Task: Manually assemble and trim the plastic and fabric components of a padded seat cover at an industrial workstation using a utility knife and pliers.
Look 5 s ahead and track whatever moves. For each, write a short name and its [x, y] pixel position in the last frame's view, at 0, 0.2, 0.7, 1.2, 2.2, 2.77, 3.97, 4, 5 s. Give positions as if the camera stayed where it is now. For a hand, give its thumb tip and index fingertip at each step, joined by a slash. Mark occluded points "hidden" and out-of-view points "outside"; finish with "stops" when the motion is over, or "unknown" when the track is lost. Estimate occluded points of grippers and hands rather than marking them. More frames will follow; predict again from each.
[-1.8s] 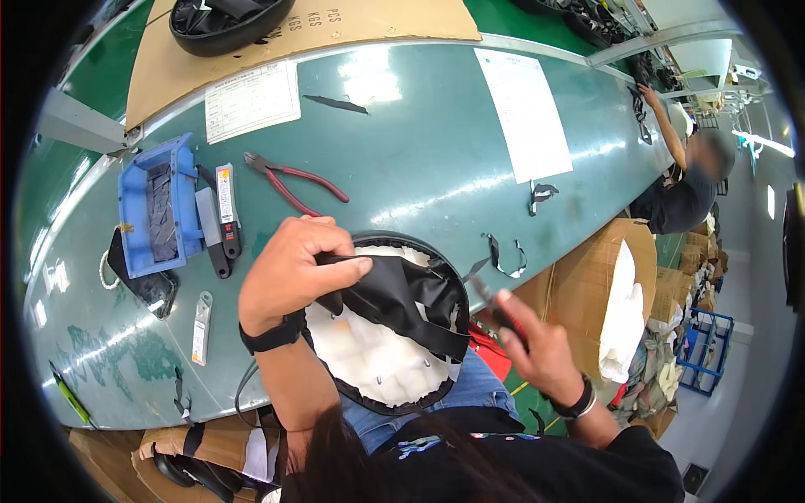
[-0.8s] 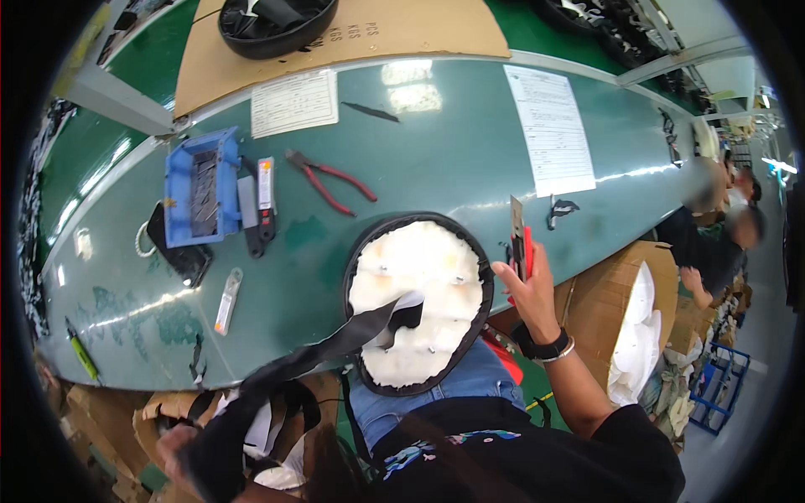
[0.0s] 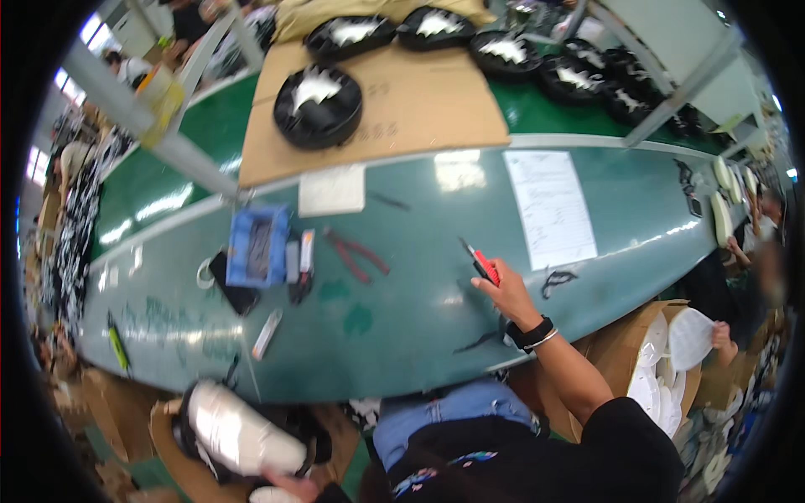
red utility knife: [484, 265] [534, 189] [530, 81] [531, 216] [474, 308] [481, 310] [490, 349] [490, 349] [473, 376]
black padded seat with white base: [245, 434] hidden hidden hidden [269, 478] stops
black padded seat with white base: [506, 53] [506, 53] [516, 46] [485, 153] [410, 344] [396, 342] [395, 347] [394, 345] [405, 320]
left hand: [325, 448]/[344, 445] [351, 460]/[362, 457] [330, 328]/[337, 331] [361, 295]/[365, 294] [436, 326]/[426, 329] [435, 330]/[434, 329] [453, 329]/[444, 324] [455, 331]/[446, 326] [454, 310]/[444, 316]
right hand: [483, 277]/[494, 268] [528, 206]/[537, 204] [520, 74]/[524, 73] [517, 219]/[519, 224] [479, 324]/[456, 302] [500, 321]/[463, 307] [493, 362]/[488, 332] [492, 363]/[489, 332] [464, 398]/[481, 370]

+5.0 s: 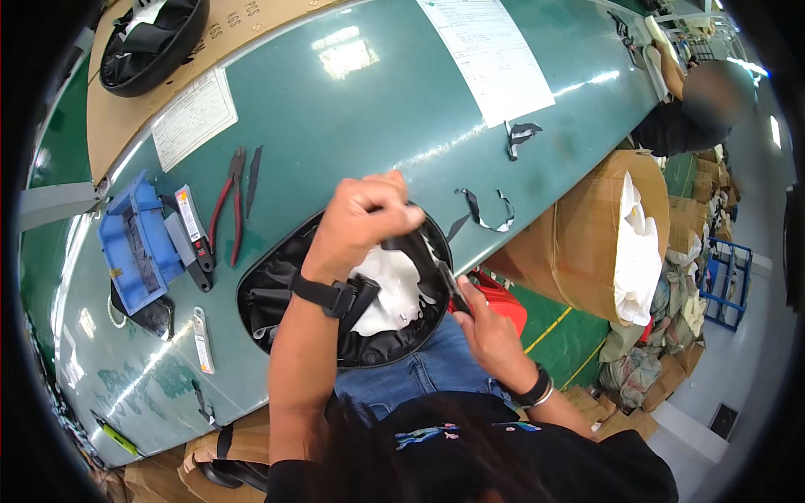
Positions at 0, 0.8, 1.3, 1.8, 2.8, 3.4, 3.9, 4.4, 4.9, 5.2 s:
red utility knife: [454, 289] [406, 178] [439, 204] [468, 219] [463, 206] [483, 202] [471, 226] [491, 257] [514, 258] [502, 154]
black padded seat with white base: [346, 287] [396, 291] [394, 286] [388, 271] [409, 259] [402, 269] [399, 268] [397, 264] [390, 250] [405, 218]
black fabric strip: hidden hidden hidden [361, 290] [316, 264] [325, 283] [327, 282] [386, 273] [373, 280] [382, 249]
left hand: [405, 223]/[393, 235] [310, 273]/[287, 262] [384, 245]/[374, 256] [324, 325]/[337, 333] [450, 222]/[446, 227] [436, 215]/[438, 242] [427, 239]/[431, 256] [381, 267]/[392, 256] [343, 278]/[336, 273] [489, 185]/[468, 184]
right hand: [455, 320]/[461, 279] [399, 225]/[401, 154] [455, 220]/[410, 206] [488, 233]/[440, 212] [465, 236]/[464, 182] [497, 224]/[485, 182] [500, 246]/[463, 215] [502, 281]/[486, 247] [500, 289]/[522, 240] [495, 191]/[509, 127]

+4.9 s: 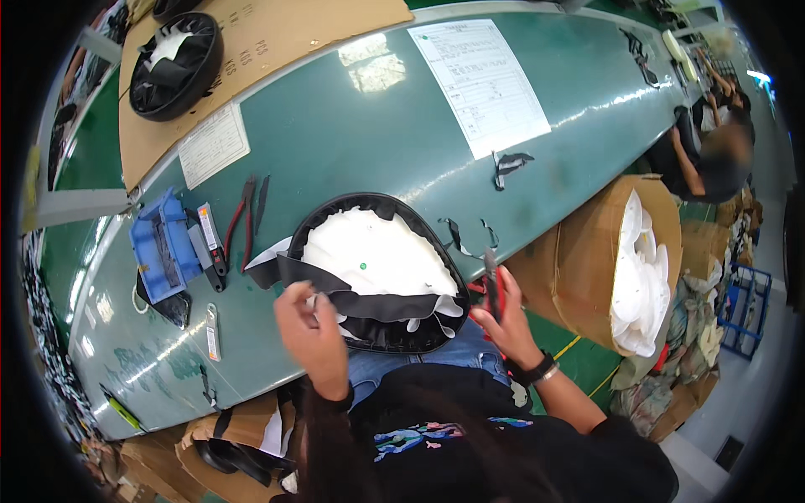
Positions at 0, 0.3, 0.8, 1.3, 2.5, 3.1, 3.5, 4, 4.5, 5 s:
red utility knife: [493, 287] [481, 188] [481, 209] [473, 246] [484, 229] [522, 252] [448, 92] outside [472, 206] [420, 237]
black padded seat with white base: [377, 273] [382, 248] [381, 231] [380, 222] [433, 253] [434, 265] [303, 334] hidden hidden hidden
black padded seat with white base: hidden hidden hidden hidden hidden outside outside outside [380, 202] [351, 321]
black fabric strip: [352, 299] [360, 274] [374, 227] [391, 176] [375, 277] [299, 399] hidden hidden hidden hidden
left hand: [326, 296]/[322, 290] [462, 220]/[445, 217] [448, 214]/[429, 214] [369, 148]/[349, 167] [330, 316]/[305, 332] [275, 403]/[266, 396] [286, 368]/[295, 364] [253, 440]/[252, 435] [297, 266]/[301, 253] [352, 306]/[327, 298]
right hand: [478, 315]/[502, 270] [474, 223]/[488, 162] [493, 233]/[486, 193] [478, 269]/[476, 230] [505, 247]/[458, 223] [506, 263]/[512, 230] [434, 111]/[440, 92] outside [475, 219]/[458, 199] [415, 262]/[418, 228]

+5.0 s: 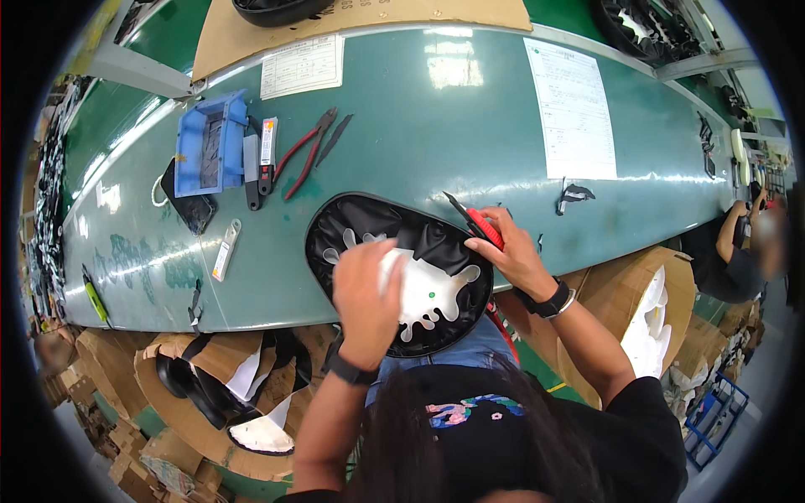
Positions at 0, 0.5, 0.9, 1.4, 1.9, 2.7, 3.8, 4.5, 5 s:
red utility knife: [481, 225] [478, 246] [495, 255] [500, 256] [494, 273] [484, 261] [485, 279] [486, 242] [484, 239]
black padded seat with white base: [400, 277] [386, 282] [380, 284] [400, 277] [425, 265] [394, 237] [388, 232] [383, 264] [385, 252]
left hand: [395, 266]/[372, 249] [431, 248]/[420, 254] [424, 252]/[414, 254] [428, 266]/[407, 262] [420, 249]/[401, 258] [442, 242]/[414, 242] [421, 222]/[411, 231] [392, 262]/[381, 245] [427, 241]/[397, 240]
right hand: [468, 246]/[480, 216] [490, 267]/[467, 230] [512, 272]/[475, 242] [511, 277]/[481, 246] [495, 301]/[492, 264] [486, 290]/[480, 247] [482, 303]/[484, 263] [494, 262]/[468, 227] [482, 272]/[460, 225]

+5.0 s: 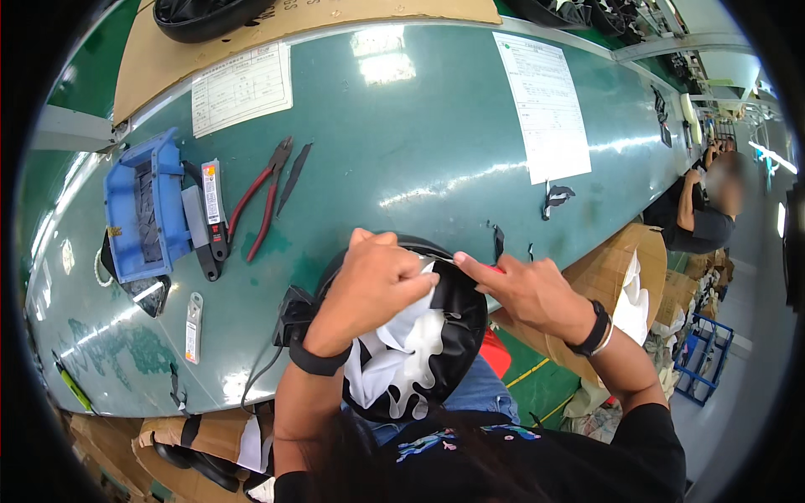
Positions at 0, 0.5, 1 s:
red utility knife: [485, 269] [477, 270] [489, 303]
left hand: [430, 287]/[396, 292] [415, 298]/[381, 307] [401, 297]/[369, 306]
right hand: [486, 302]/[460, 260] [494, 303]/[472, 261] [500, 326]/[491, 283]

